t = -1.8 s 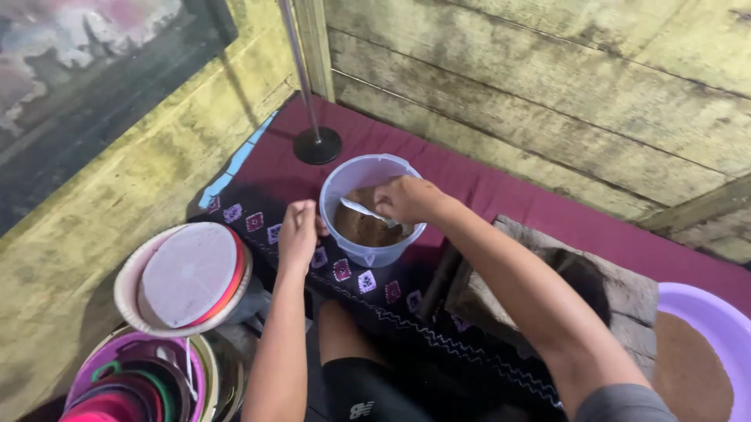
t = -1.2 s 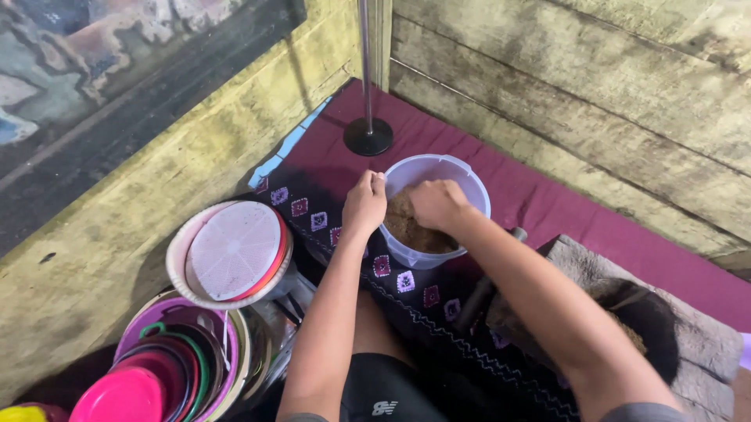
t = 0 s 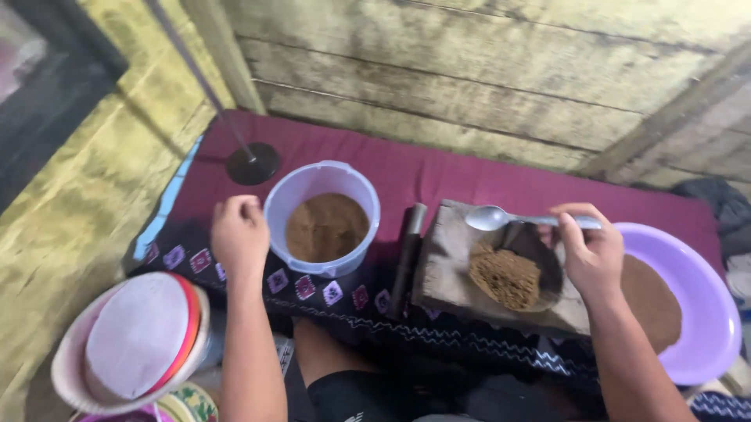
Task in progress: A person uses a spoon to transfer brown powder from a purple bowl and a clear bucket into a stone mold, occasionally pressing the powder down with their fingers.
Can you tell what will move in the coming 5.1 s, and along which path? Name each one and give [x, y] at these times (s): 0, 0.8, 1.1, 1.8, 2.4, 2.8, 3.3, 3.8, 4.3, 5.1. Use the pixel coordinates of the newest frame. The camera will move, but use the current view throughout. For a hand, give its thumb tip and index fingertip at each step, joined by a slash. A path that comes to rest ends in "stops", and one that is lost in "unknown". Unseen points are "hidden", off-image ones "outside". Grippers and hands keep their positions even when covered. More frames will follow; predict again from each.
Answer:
large metal spoon with wide handle: [526, 219] hidden hidden [375, 196] [319, 221] stops
smaller metal spoon with slim handle: hidden [576, 270] [577, 271] [566, 271] [568, 268] [551, 266] [561, 267] [566, 243] [598, 245] [683, 309]
left hand: [249, 206]/[254, 203] [522, 233]/[518, 228] [511, 235]/[508, 235] [353, 182]/[361, 182] [321, 214]/[301, 210] [439, 240]/[448, 232] [486, 251]/[494, 237] [477, 230]/[503, 219] [501, 224]/[542, 219] [626, 237]/[635, 220]
right hand: [562, 212]/[553, 215] [593, 283]/[584, 274] [595, 284]/[585, 274] [591, 288]/[580, 278] [599, 279]/[590, 271] [560, 271]/[556, 271] [578, 259]/[571, 261] [597, 225]/[582, 233] [637, 229]/[619, 236] [728, 307]/[708, 305]

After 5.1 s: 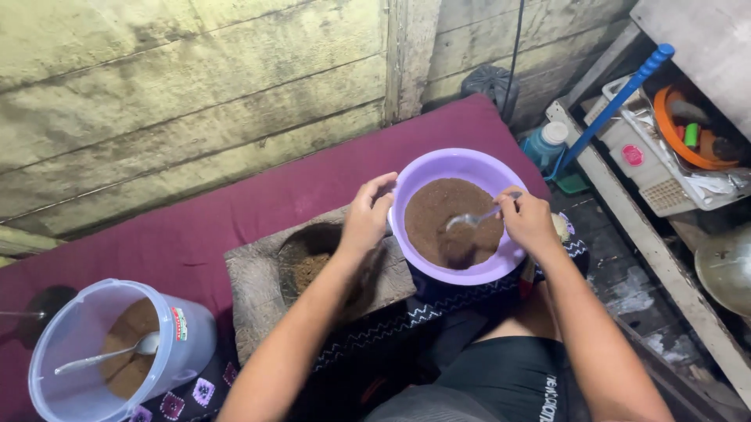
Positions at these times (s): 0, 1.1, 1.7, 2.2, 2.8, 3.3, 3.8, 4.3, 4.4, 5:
smaller metal spoon with slim handle: [481, 216] [457, 184] [490, 217] [491, 230] [476, 210] [467, 215] [491, 202] [478, 216] [475, 231] [487, 190]
left hand: [392, 195]/[394, 173] [371, 201]/[369, 197] stops
right hand: [505, 197]/[495, 202] [471, 180]/[463, 179] [505, 214]/[502, 215] [495, 228]/[497, 232] [487, 206]/[485, 205] [478, 200]/[476, 202] [495, 196]/[496, 197] [492, 204]/[487, 209] [490, 204]/[488, 226] [496, 195]/[495, 192]

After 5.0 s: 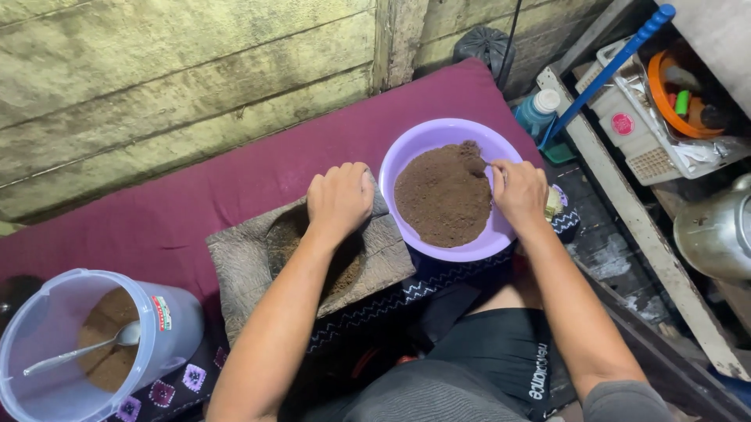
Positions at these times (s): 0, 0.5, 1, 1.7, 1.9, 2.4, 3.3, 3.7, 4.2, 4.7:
smaller metal spoon with slim handle: [486, 163] [500, 190] [492, 161] [496, 186] [492, 173] [323, 293] [335, 233] [332, 227] [303, 223] [313, 220]
left hand: [367, 178]/[363, 174] [367, 177]/[364, 173] [367, 176]/[363, 172] [368, 176]/[363, 171] [357, 190]/[355, 172] [237, 229]/[247, 217] [241, 232]/[248, 215] [227, 230]/[234, 217] [234, 251]/[277, 215] [243, 241]/[290, 206]
right hand: [495, 167]/[494, 165] [507, 195]/[506, 194] [502, 167]/[499, 160] [512, 194]/[504, 189] [524, 177]/[511, 172] [335, 284]/[335, 291] [339, 221]/[342, 225] [334, 206]/[336, 219] [306, 186]/[305, 204] [315, 183]/[314, 202]

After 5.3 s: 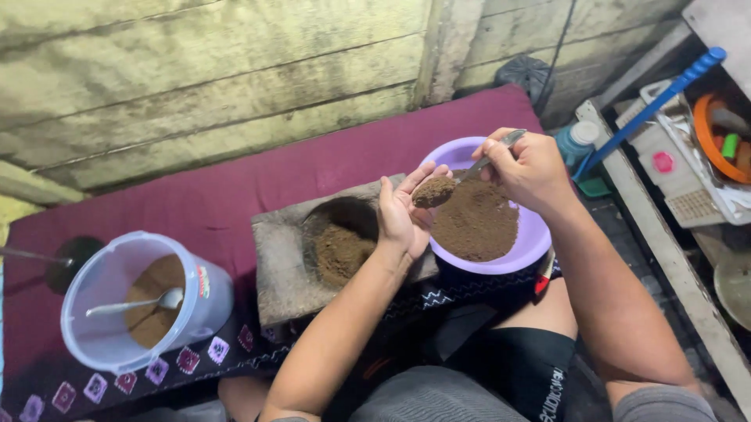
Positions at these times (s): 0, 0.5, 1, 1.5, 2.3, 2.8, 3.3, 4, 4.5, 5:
smaller metal spoon with slim handle: [466, 173] [539, 190] [543, 193] [510, 204] [495, 204] [538, 214] [510, 196] [517, 226] [515, 229] [507, 188]
left hand: [382, 176]/[433, 163] [470, 185]/[488, 181] [457, 179]/[479, 177] stops
right hand: [487, 146]/[476, 161] [567, 173]/[554, 178] [572, 185]/[558, 186] [526, 203]/[522, 201] [506, 211]/[501, 204] [542, 218]/[541, 214] [507, 201]/[506, 196] [531, 219]/[524, 218] [528, 213]/[528, 218] [530, 177]/[527, 181]

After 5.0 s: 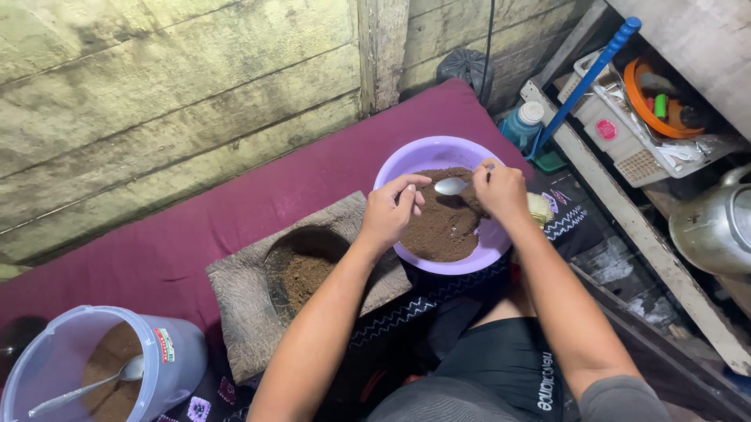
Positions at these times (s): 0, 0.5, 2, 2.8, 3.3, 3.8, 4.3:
smaller metal spoon with slim handle: [465, 183] [460, 184] [337, 260] [318, 249] [294, 248] [392, 185] [492, 174]
left hand: [408, 187]/[430, 182] [409, 186]/[432, 180] [246, 293]/[254, 285] [236, 288]/[244, 262] [242, 276]/[280, 237] [310, 212]/[356, 184] [412, 186]/[417, 181]
right hand: [484, 169]/[482, 173] [471, 168]/[471, 169] [336, 254]/[344, 256] [316, 219]/[327, 236] [284, 214]/[301, 237] [407, 146]/[401, 163] [511, 149]/[503, 160]

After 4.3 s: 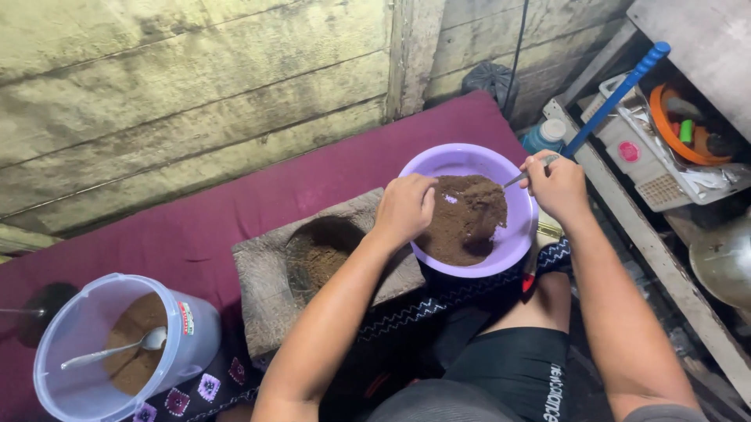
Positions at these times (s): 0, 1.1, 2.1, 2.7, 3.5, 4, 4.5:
smaller metal spoon with slim handle: [512, 183] [455, 207] [496, 195] [358, 285] [356, 258] [341, 246] [319, 243]
left hand: [433, 188]/[438, 184] [431, 194]/[437, 191] [433, 203]/[438, 200] [279, 272]/[279, 260] [278, 277]/[274, 265] [272, 265]/[281, 240] [266, 264]/[303, 229]
right hand: [532, 160]/[523, 170] [467, 198]/[463, 199] [520, 190]/[509, 190] [358, 274]/[355, 281] [354, 247]/[361, 247] [345, 223]/[349, 236] [319, 210]/[326, 230]

